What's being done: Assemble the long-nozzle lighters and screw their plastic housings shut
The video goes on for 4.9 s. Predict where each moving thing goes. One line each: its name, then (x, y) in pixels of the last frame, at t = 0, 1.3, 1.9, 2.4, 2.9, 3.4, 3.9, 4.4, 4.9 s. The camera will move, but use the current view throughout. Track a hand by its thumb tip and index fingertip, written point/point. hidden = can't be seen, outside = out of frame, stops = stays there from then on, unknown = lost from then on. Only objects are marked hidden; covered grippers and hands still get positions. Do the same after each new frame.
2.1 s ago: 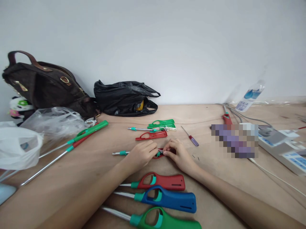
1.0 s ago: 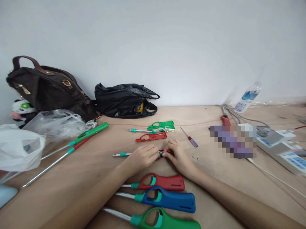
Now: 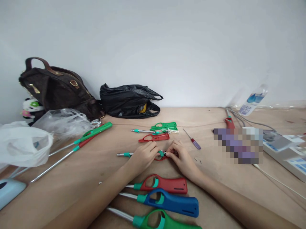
left hand: (158, 152)/(158, 154) (159, 155)/(157, 157) (155, 150)/(159, 151) (154, 152)/(157, 154) (153, 152)/(155, 155) (152, 153)/(153, 156) (150, 151)/(153, 154) (152, 153)/(153, 157) (147, 156)/(148, 158)
right hand: (167, 152)/(170, 156) (168, 155)/(169, 160) (168, 155)/(170, 151) (165, 156)/(162, 155) (164, 155)/(162, 157) (165, 155)/(163, 157) (166, 154)/(163, 153) (166, 156)/(164, 157) (174, 149)/(173, 151)

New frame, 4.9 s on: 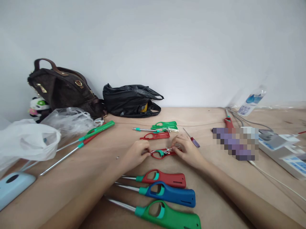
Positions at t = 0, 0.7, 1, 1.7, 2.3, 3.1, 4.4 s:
red plastic housing half: (156, 136) (155, 138) (172, 130) (170, 150) (165, 154) (165, 155) (167, 151)
left hand: (148, 153)/(149, 155) (149, 155)/(150, 158) (149, 155)/(149, 157) (149, 155)/(150, 157) (148, 156)/(153, 152) (149, 156)/(153, 156) (154, 151)/(157, 151)
right hand: (174, 147)/(173, 149) (165, 135)/(164, 138) (182, 131)/(181, 134) (174, 152)/(174, 147) (169, 157)/(168, 152) (168, 160)/(166, 154) (171, 156)/(172, 156)

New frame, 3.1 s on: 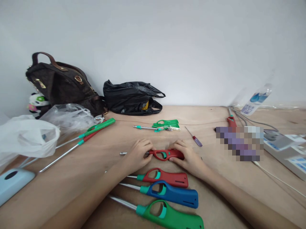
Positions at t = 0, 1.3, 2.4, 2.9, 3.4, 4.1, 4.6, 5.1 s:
red long-nozzle lighter: (162, 155) (165, 151) (163, 153) (168, 152) (169, 152) (168, 153) (167, 153) (166, 156)
left hand: (150, 154)/(154, 154) (155, 150)/(158, 150) (158, 152)/(158, 155) (154, 147)/(154, 140) (147, 144)/(149, 145) (157, 149)/(159, 150) (158, 153)/(154, 158) (158, 156)/(153, 159)
right hand: (170, 158)/(167, 153) (173, 154)/(174, 155) (165, 156)/(173, 155) (167, 154)/(175, 154) (168, 153)/(176, 153) (166, 155)/(175, 156) (165, 156)/(174, 157) (164, 157)/(173, 158)

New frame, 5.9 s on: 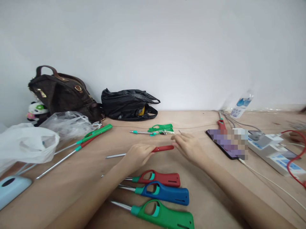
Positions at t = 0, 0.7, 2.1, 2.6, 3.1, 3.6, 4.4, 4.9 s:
red long-nozzle lighter: (156, 149) (157, 155) stops
red plastic housing half: (162, 148) (162, 155) stops
small purple-handled screwdriver: (186, 141) (186, 141) (186, 141) (186, 141) (186, 141) (186, 141) (193, 131) (180, 135)
left hand: (152, 153)/(158, 149) (155, 158)/(158, 153) (156, 158)/(156, 158) stops
right hand: (173, 142)/(174, 144) (192, 156)/(192, 160) (170, 152)/(170, 153) (171, 154)/(170, 154) (171, 154)/(171, 155) (169, 154)/(169, 155) (192, 131)/(196, 132) (182, 132)/(182, 132)

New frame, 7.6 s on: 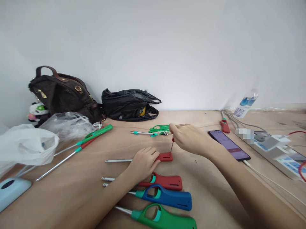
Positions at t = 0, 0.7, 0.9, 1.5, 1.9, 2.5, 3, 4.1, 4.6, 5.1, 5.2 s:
right hand: (172, 134)/(173, 134) (171, 138)/(171, 136) (171, 138)/(175, 138) (173, 139)/(170, 137) (170, 139)/(169, 140) (170, 137)/(176, 138) (168, 138)/(174, 138) (175, 137)/(174, 138) (174, 139)/(173, 141) (170, 138)/(171, 139) (174, 138)/(170, 140)

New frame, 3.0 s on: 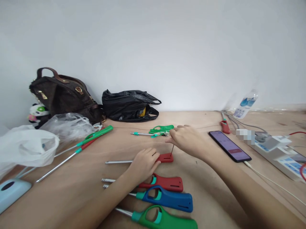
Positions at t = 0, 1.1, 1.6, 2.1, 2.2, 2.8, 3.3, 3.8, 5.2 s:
red long-nozzle lighter: (160, 158) (159, 158) (160, 158) (160, 158) (160, 158) (159, 158) (159, 158) (153, 156) (153, 156)
red plastic housing half: (164, 158) (163, 158) (163, 158) (164, 158) (164, 158) (164, 157) (163, 157) (157, 156) (157, 156)
small purple-handled screwdriver: (174, 142) (173, 141) (173, 141) (172, 141) (172, 141) (172, 145) (190, 137) (187, 137) (191, 145)
red long-nozzle lighter: (157, 182) (157, 182) (157, 182) (157, 182) (157, 182) (157, 182) (157, 182) (155, 173) (153, 167)
blue long-nozzle lighter: (163, 197) (163, 197) (163, 197) (163, 197) (163, 197) (163, 197) (163, 197) (160, 190) (155, 182)
green long-nozzle lighter: (163, 219) (163, 219) (163, 219) (163, 219) (163, 219) (163, 219) (163, 219) (167, 210) (156, 196)
left hand: (158, 160)/(158, 161) (159, 160)/(158, 161) (158, 161)/(158, 160) (159, 161)/(159, 161) (159, 161)/(159, 160) (159, 161)/(158, 161) (158, 161)/(159, 158) outside/(189, 185) (147, 141)/(152, 134)
right hand: (169, 138)/(174, 139) (176, 137)/(175, 139) (174, 140)/(174, 142) (171, 139)/(172, 140) (174, 139)/(171, 141) (168, 138)/(173, 139) (192, 137)/(191, 136) (192, 143)/(188, 140) (168, 130)/(167, 130)

